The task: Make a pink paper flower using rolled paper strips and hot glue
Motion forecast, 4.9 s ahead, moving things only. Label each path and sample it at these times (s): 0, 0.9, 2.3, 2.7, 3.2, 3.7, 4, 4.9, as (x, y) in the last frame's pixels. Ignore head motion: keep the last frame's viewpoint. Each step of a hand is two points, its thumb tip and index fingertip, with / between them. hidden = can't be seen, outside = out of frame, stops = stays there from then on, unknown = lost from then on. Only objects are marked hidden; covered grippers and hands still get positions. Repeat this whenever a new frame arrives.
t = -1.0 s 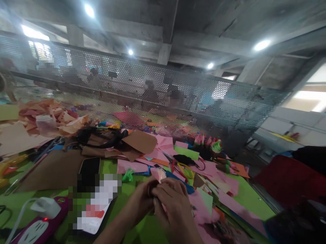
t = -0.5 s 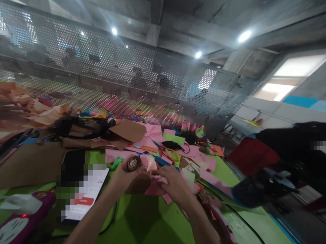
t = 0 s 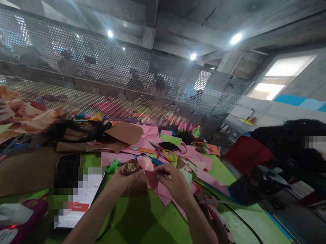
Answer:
brown paper cone stuffed with paper: (130, 167) (135, 175) (132, 172) (134, 175) (135, 171) (130, 167) (133, 170) (144, 178)
rolled pink paper swirl: (154, 172) (151, 174) (147, 174) (149, 171) (151, 168) (144, 164) (146, 164) (153, 171)
left hand: (145, 171)/(141, 170) (151, 180)/(148, 177) (145, 178)/(143, 172) (142, 182)/(143, 177) (149, 175)/(146, 173) (145, 170)/(140, 170) (148, 172)/(143, 170) (155, 181)/(149, 175)
right hand: (159, 175)/(154, 173) (156, 171)/(152, 167) (150, 176)/(147, 175) (152, 181)/(146, 178) (149, 174)/(152, 171) (152, 170)/(156, 170) (149, 174)/(149, 172) (152, 173)/(153, 174)

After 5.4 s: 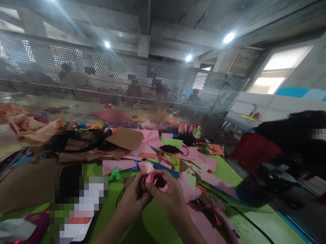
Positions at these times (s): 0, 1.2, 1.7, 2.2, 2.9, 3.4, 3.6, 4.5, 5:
rolled pink paper swirl: (150, 179) (149, 178) (140, 175) (144, 180) (144, 181) (145, 182) (144, 184) (149, 190) (141, 178)
left hand: (156, 187)/(153, 179) (151, 188)/(153, 177) (144, 176)/(146, 171) (150, 182)/(151, 174) (149, 184)/(149, 175) (151, 188)/(152, 179) (152, 189)/(153, 178) (154, 196)/(154, 181) (148, 180)/(147, 177)
right hand: (149, 183)/(150, 180) (146, 186)/(155, 192) (150, 190)/(142, 183) (149, 192)/(144, 195) (152, 188)/(145, 187) (153, 189)/(147, 192) (156, 190)/(147, 191) (158, 192)/(150, 183) (155, 183)/(149, 181)

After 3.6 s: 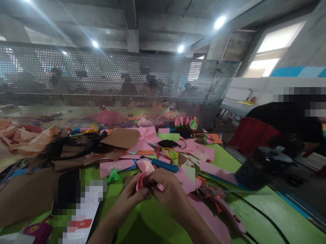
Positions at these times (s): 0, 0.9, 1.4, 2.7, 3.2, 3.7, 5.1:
rolled pink paper swirl: (141, 182) (147, 187) (138, 177) (137, 177) (138, 177) (138, 177) (141, 177)
left hand: (149, 186)/(150, 175) (152, 193)/(152, 178) (144, 177)/(146, 175) (142, 177)/(143, 176) (142, 178)/(144, 175) stops
right hand: (153, 187)/(144, 189) (156, 188)/(147, 180) (152, 180)/(146, 179) (153, 183)/(147, 181) (149, 186)/(141, 187) (150, 186)/(144, 191) (149, 185)/(144, 188)

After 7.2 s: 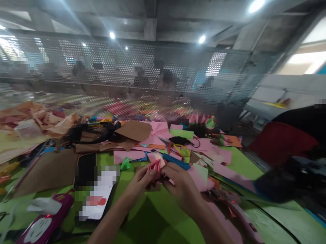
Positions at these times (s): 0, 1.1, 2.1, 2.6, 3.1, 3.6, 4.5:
rolled pink paper swirl: (155, 168) (153, 168) (153, 171) (153, 172) (154, 175) (158, 179) (156, 179)
left hand: (158, 168)/(161, 165) (154, 165)/(157, 165) (156, 171)/(158, 170) (157, 173)/(161, 169) (156, 175)/(161, 164) (158, 180)/(161, 162) (157, 172)/(158, 162)
right hand: (161, 178)/(160, 182) (159, 178)/(156, 180) (163, 178)/(158, 181) (163, 179)/(157, 180) (159, 174)/(159, 174) (159, 180)/(162, 175) (158, 181)/(158, 175)

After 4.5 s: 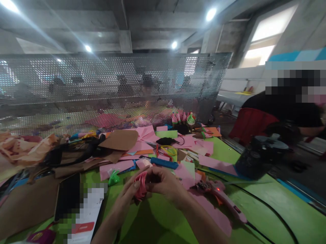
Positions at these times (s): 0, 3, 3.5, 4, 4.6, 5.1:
right hand: (141, 187)/(143, 181) (144, 190)/(143, 197) (142, 192)/(143, 197) (146, 190)/(145, 197) (144, 192)/(140, 196) (146, 190)/(140, 195)

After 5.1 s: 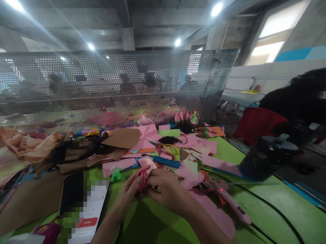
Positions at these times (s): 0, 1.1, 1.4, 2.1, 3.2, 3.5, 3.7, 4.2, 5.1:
rolled pink paper swirl: (142, 180) (143, 180) (142, 179) (138, 172) (134, 171) (134, 172) (136, 173) (137, 176) (144, 178)
left hand: (144, 174)/(146, 167) (143, 174)/(147, 170) (143, 174)/(148, 171) (139, 170)/(144, 165) (136, 170)/(141, 164) (138, 171)/(139, 166) (140, 173)/(139, 172) (140, 176)/(141, 178) (143, 178)/(145, 176)
right hand: (148, 188)/(143, 194) (150, 188)/(145, 196) (149, 187)/(148, 192) (144, 184)/(143, 188) (146, 186)/(141, 190) (149, 180)/(141, 176) (149, 181)/(141, 181) (150, 182)/(141, 184) (145, 184)/(143, 176)

